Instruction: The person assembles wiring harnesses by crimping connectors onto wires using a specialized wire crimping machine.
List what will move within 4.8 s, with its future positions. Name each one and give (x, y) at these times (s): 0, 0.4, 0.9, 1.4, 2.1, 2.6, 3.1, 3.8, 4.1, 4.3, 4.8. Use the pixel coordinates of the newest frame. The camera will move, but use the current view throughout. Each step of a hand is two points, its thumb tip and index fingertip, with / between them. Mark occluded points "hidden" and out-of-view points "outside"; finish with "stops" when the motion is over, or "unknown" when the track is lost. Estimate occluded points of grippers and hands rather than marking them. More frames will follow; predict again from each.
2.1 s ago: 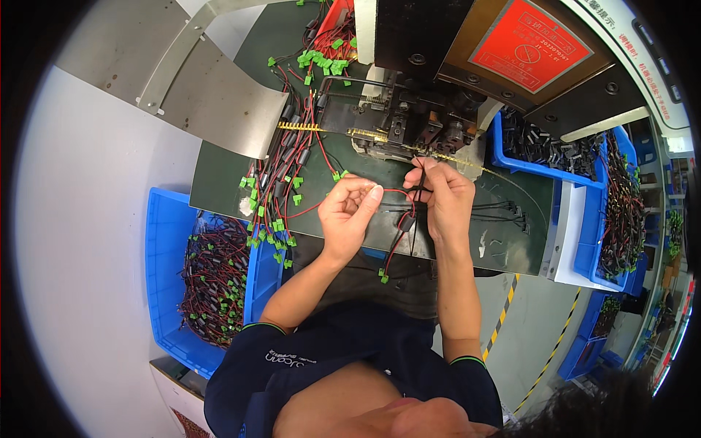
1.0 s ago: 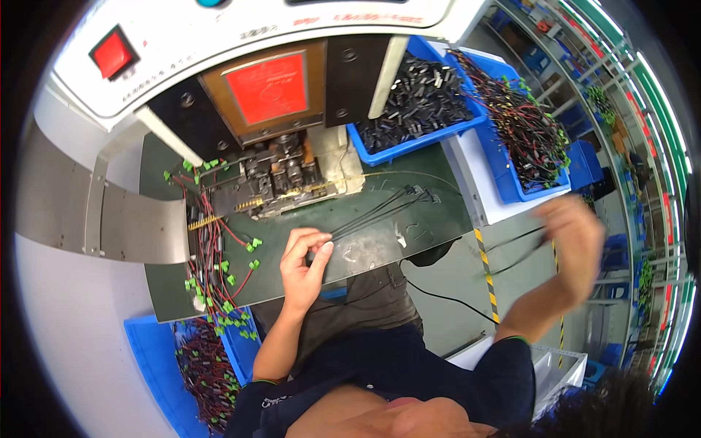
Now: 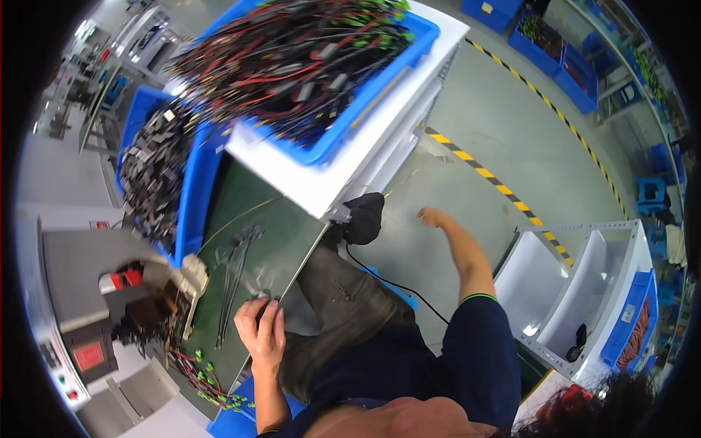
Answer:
thin brass scrap strip: hidden (385, 197) (385, 197) (380, 202) (389, 197) (412, 206) (403, 255) (410, 250) hidden hidden hidden
left hand: (275, 312)/(270, 305) (271, 312)/(265, 302) (270, 313)/(263, 304) (260, 330)/(250, 317) (257, 332)/(247, 316) (264, 323)/(253, 309) (270, 304)/(260, 292) (269, 302)/(261, 289) (271, 303)/(264, 289) (273, 303)/(267, 287) (296, 334)/(291, 326)
right hand: (425, 216)/(415, 210) (366, 228)/(357, 218) (386, 215)/(383, 203) (375, 210)/(379, 205) (384, 201)/(383, 206) (417, 198)/(418, 199) (412, 258)/(412, 254) (447, 245)/(445, 247) (464, 236)/(459, 233) (438, 245)/(430, 245) (388, 245)/(385, 237)

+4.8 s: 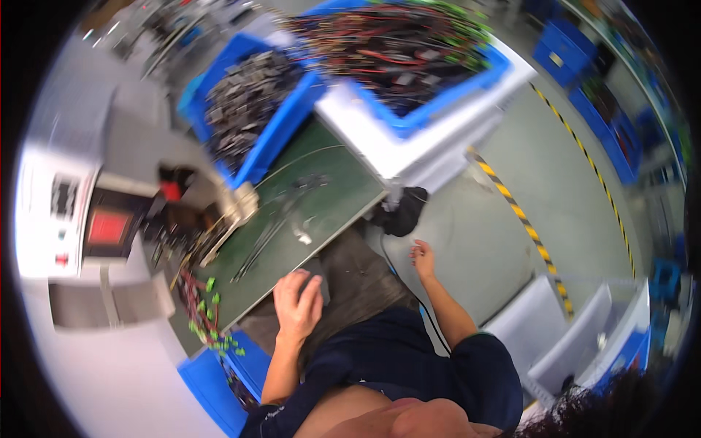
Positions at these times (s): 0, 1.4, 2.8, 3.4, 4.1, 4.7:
red and black wire harness with green connectors: hidden hidden (173, 405) (258, 294) (261, 296) (267, 291)
short black lead wire: hidden hidden (293, 228) (262, 271) (277, 277) (261, 265)
left hand: (316, 289)/(317, 278) (199, 304)/(193, 305) (164, 416)/(161, 403) (239, 296)/(239, 288) (236, 281)/(235, 275) (241, 277)/(237, 270)
right hand: (415, 248)/(415, 241) (252, 235)/(238, 228) (270, 219)/(273, 224) (256, 280)/(254, 276) (263, 291)/(266, 287) (261, 266)/(257, 266)

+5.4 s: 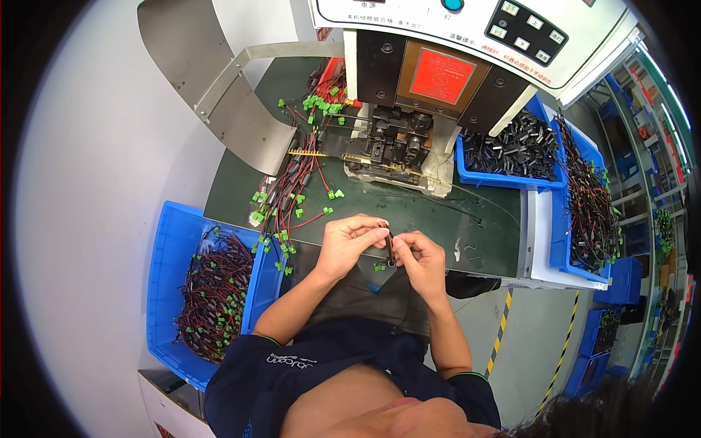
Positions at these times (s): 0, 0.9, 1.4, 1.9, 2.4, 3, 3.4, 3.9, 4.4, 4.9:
short black lead wire: (393, 244) (394, 242) (403, 257) (407, 265) (389, 250) (384, 252) (383, 252) (381, 252) (389, 246) (390, 248)
left hand: (383, 232)/(385, 223) (379, 235)/(382, 227) (370, 234)/(373, 236) (370, 247)/(369, 246) (374, 243)/(375, 237) (373, 242)/(374, 235) (377, 243)/(375, 240) (374, 237)/(374, 237) (381, 237)/(385, 232) (381, 235)/(385, 230)
right hand: (396, 241)/(394, 241) (396, 241)/(397, 240) (405, 257)/(409, 253) (409, 266)/(412, 261) (391, 251)/(389, 247) (386, 250)/(385, 248) (386, 246)/(386, 243) (382, 242)/(378, 248) (390, 241)/(384, 248) (393, 237)/(385, 244)

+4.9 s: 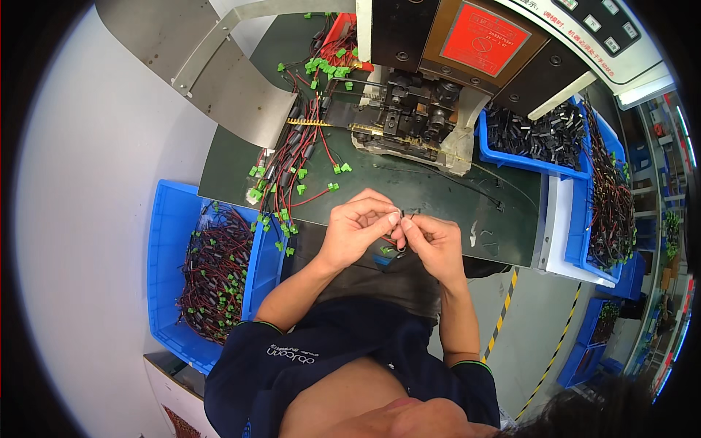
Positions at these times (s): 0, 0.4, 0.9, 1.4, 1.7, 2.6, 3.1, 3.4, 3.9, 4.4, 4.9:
red and black wire harness with green connectors: (399, 250) (406, 216) (405, 211) (402, 211) (439, 258) hidden hidden hidden hidden hidden hidden
short black lead wire: (402, 231) (399, 237) (400, 228) (398, 227) (432, 251) hidden hidden hidden hidden hidden hidden
red and black wire harness with green connectors: hidden hidden hidden hidden hidden (277, 172) (252, 184) (218, 201) (201, 258) (390, 232) (393, 232)
short black lead wire: hidden hidden hidden hidden hidden hidden (445, 187) (438, 183) (471, 161) (417, 216) (400, 215)
left hand: (393, 217)/(397, 211) (384, 207)/(386, 199) (382, 210)/(382, 197) (379, 211)/(380, 194) (293, 181)/(290, 168) (270, 184)/(266, 180) (241, 194)/(236, 187) (196, 204)/(178, 201) (138, 314)/(138, 282) (382, 209)/(386, 205) (381, 206)/(386, 198)
right hand: (405, 220)/(396, 226) (424, 163)/(412, 163) (421, 153)/(409, 155) (420, 154)/(408, 158) (473, 236)/(459, 246) (450, 196)/(447, 179) (427, 199)/(425, 190) (436, 186)/(439, 182) (474, 174)/(476, 166) (416, 226)/(418, 223) (405, 225)/(403, 223)

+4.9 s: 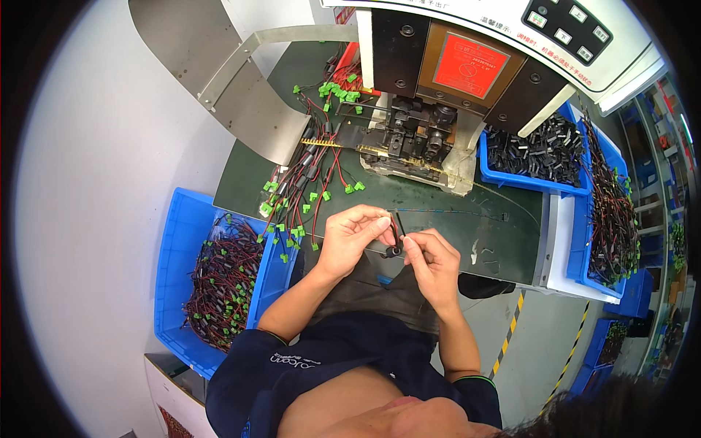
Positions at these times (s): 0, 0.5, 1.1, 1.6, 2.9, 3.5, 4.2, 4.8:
short black lead wire: (403, 232) (397, 241) (408, 245) (398, 248) (393, 247) (399, 252) (400, 248) (404, 241)
left hand: (385, 223)/(390, 215) (383, 227)/(388, 217) (379, 221)/(379, 221) (392, 235)/(395, 229) (392, 230)/(392, 228) (394, 229)/(398, 227) (395, 227)/(402, 225) (393, 226)/(394, 211)
right hand: (408, 241)/(406, 239) (403, 246)/(401, 245) (418, 231)/(422, 226) (398, 240)/(395, 236) (401, 234)/(400, 231) (399, 236)/(393, 236) (404, 232)/(396, 232) (404, 234)/(400, 233)

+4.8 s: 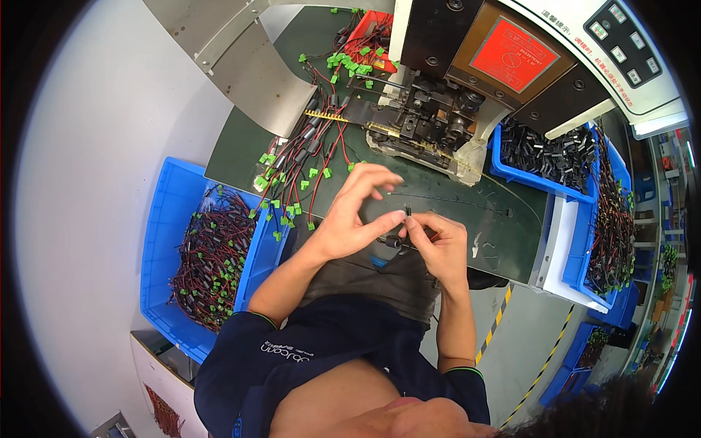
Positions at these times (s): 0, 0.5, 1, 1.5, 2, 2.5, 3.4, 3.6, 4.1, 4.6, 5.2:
red and black wire harness with green connectors: (391, 240) (403, 246) (400, 245) (396, 243) (403, 218) (403, 214) (413, 251) (569, 309) hidden hidden hidden
short black lead wire: (406, 228) (418, 240) (408, 235) (410, 231) (410, 227) (409, 223) (421, 249) (560, 314) hidden hidden hidden
red and black wire harness with green connectors: hidden hidden hidden hidden hidden hidden hidden hidden (297, 154) (238, 205) (269, 234)
short black lead wire: (450, 200) (450, 200) (450, 200) (450, 200) (450, 200) (450, 200) (450, 200) (450, 200) (450, 200) (444, 202) (426, 228)
left hand: (398, 212)/(401, 196) (410, 236)/(412, 227) (403, 213)/(397, 210) (407, 220)/(411, 213) (375, 211)/(370, 211) (361, 208)/(357, 208) (292, 162)/(287, 155) (301, 159)/(299, 145) (291, 166)/(290, 157) (228, 194)/(231, 186) (270, 241)/(267, 247)
right hand: (408, 221)/(403, 219) (404, 235)/(405, 228) (409, 230)/(404, 230) (410, 222)/(405, 228) (436, 169)/(427, 170) (435, 162)/(425, 162) (462, 210)/(451, 214) (634, 297)/(619, 307) (638, 221)/(650, 207) (444, 208)/(442, 200) (431, 239)/(429, 237)

